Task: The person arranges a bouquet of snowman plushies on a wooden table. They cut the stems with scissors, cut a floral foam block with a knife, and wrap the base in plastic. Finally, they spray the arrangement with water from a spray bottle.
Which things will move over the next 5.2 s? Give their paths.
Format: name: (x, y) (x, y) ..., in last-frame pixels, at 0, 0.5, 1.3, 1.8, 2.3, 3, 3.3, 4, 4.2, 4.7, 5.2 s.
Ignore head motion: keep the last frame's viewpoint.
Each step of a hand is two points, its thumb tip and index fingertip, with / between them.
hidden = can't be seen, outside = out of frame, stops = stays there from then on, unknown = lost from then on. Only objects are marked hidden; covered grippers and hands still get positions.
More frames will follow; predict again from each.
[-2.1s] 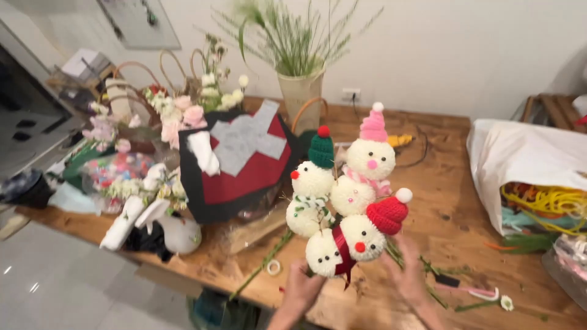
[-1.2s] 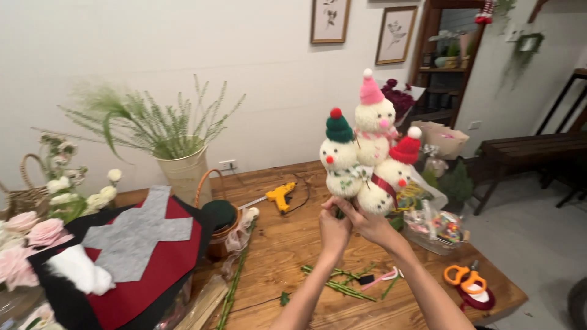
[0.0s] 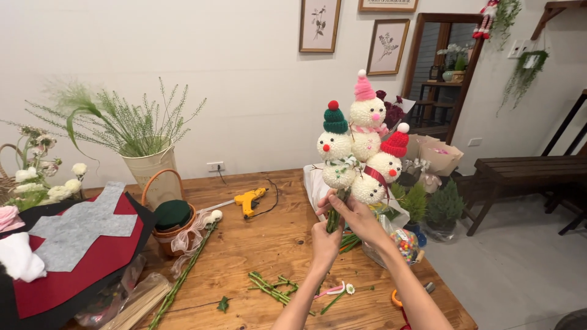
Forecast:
snowman flower bouquet: (360, 163) (339, 175) (319, 171) (291, 170) (294, 178) (307, 174) (291, 179) (288, 182) stops
left hand: (342, 222)/(339, 237) (319, 229)/(306, 251) (301, 223)/(289, 245) (287, 223)/(276, 243) (289, 235)/(278, 251) (297, 243)/(297, 234) (284, 238)/(288, 224) (275, 238)/(282, 231) (278, 242)/(284, 242) (279, 239)/(284, 244) (280, 240)/(284, 246)
right hand: (328, 195)/(320, 202) (363, 201)/(363, 205) (333, 198)/(340, 174) (334, 283)/(325, 269) (270, 222)/(274, 208) (277, 212)/(274, 220) (275, 208)/(273, 224) (267, 222)/(270, 223) (269, 221)/(270, 221) (271, 222)/(270, 221) (269, 220)/(269, 215)

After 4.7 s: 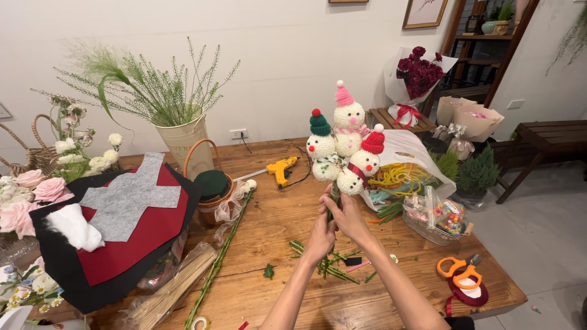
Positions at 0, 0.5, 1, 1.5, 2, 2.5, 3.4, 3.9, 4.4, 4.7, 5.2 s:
snowman flower bouquet: (344, 159) (346, 158) (350, 146) (298, 166) (222, 190) (254, 222) (257, 236) (261, 233) (268, 241) (268, 245) (263, 254)
orange-handled scissors: (461, 270) (461, 270) (461, 270) (461, 270) (461, 270) (469, 264) (368, 267) (369, 262) (371, 269) (369, 271) (368, 275)
left hand: (336, 217)/(341, 222) (338, 218)/(341, 224) (345, 224)/(345, 225) (326, 202)/(325, 220) (286, 202)/(294, 225) (307, 221)/(316, 239) (299, 226)/(312, 240) (306, 232)/(318, 245) (306, 240)/(319, 251) (304, 246)/(318, 255) (302, 253)/(313, 262)
right hand: (326, 199)/(323, 197) (325, 197)/(323, 191) (318, 202)/(320, 197) (304, 216)/(313, 211) (441, 257)/(449, 253) (457, 273)/(485, 278) (358, 264)/(345, 275) (354, 256)/(347, 272) (351, 268)/(354, 280) (348, 272)/(355, 283) (348, 275)/(358, 285)

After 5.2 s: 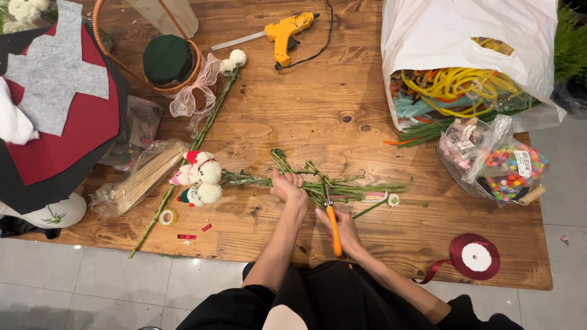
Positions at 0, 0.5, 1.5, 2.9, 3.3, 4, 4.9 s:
snowman flower bouquet: (205, 179) (214, 117) (248, 133) (261, 148) (256, 152) stops
orange-handled scissors: (332, 225) (345, 212) (349, 211) (349, 208) (353, 201) (228, 241) (197, 238)
left hand: (272, 169)/(281, 185) (275, 143)/(280, 161) (272, 161)/(257, 145) (256, 200)/(248, 204) (215, 223)/(212, 217) (133, 296)/(137, 292) (157, 236)/(163, 223)
right hand: (315, 211)/(324, 223) (339, 220)/(347, 195) (465, 203)/(473, 197) (354, 217)/(362, 194) (354, 209)/(367, 186) (228, 248)/(241, 228) (217, 291)/(223, 276)

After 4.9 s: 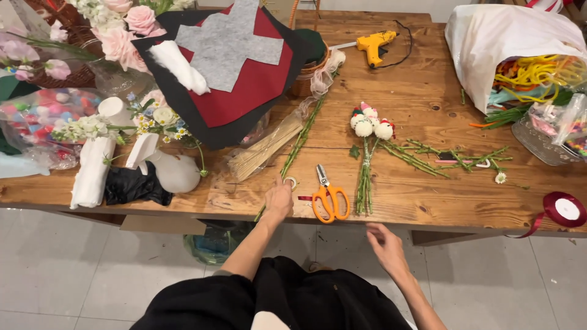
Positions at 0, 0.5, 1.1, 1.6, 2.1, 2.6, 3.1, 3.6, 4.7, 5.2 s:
small roll of clear tape: (290, 183) (336, 183) (302, 175) (305, 178) (308, 173) stops
left hand: (286, 198)/(289, 187) (333, 192)/(335, 183) (309, 181)/(305, 178) (305, 205)/(307, 193) (297, 178)/(298, 172) (297, 182)/(291, 192) (224, 254)/(222, 254) (197, 283)/(198, 287) (325, 252)/(323, 255) (289, 215)/(292, 216)
right hand: (369, 235)/(367, 224) (365, 208)/(362, 195) (365, 212)/(361, 204) (416, 229)/(410, 224) (396, 222)/(391, 220) (355, 231)/(353, 236) (273, 263)/(276, 263) (272, 277)/(272, 276) (346, 285)/(343, 282) (323, 228)/(322, 226)

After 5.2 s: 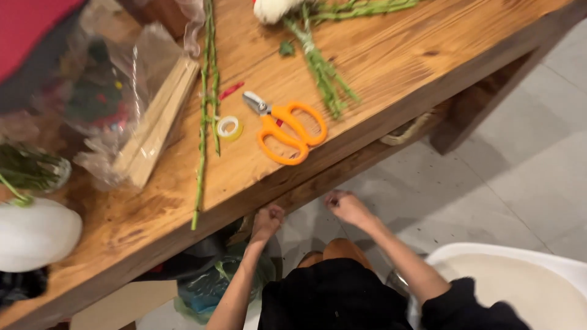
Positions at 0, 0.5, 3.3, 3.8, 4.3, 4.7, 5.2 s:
left hand: (278, 215)/(284, 213) (293, 215)/(294, 214) (442, 38)/(440, 75) (35, 304)/(52, 292) outside outside outside
right hand: (328, 203)/(325, 202) (316, 219)/(315, 218) (461, 218)/(449, 215) (330, 167)/(325, 161) (106, 285)/(109, 283) outside outside

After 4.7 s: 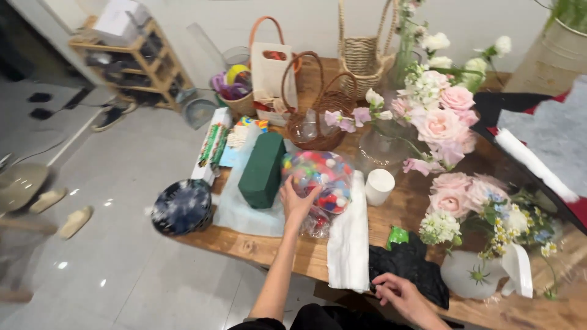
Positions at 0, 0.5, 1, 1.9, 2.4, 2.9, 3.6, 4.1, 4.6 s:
clear bag of large colorful pom-poms: (319, 182) (317, 179) (317, 182) (323, 225) (339, 220) (327, 206) (329, 198) stops
long white and green plastic wrap box: (212, 147) (212, 147) (212, 147) (212, 147) (212, 147) (212, 147) (212, 147) (212, 147) (221, 138)
left hand: (321, 188)/(291, 176) (311, 175)/(311, 179) (295, 182)/(294, 186) (292, 195)/(289, 209) (285, 206)/(293, 217) (329, 236)/(330, 232) (190, 186)/(190, 180) (204, 170)/(206, 170) (210, 161)/(216, 160)
right hand: (378, 286)/(373, 285) (389, 295)/(384, 294) (389, 292)/(384, 292) (376, 280)/(379, 270) (349, 273)/(370, 259) (350, 273)/(370, 257) (317, 251)/(315, 244) (234, 179)/(237, 175) (202, 170)/(220, 146)

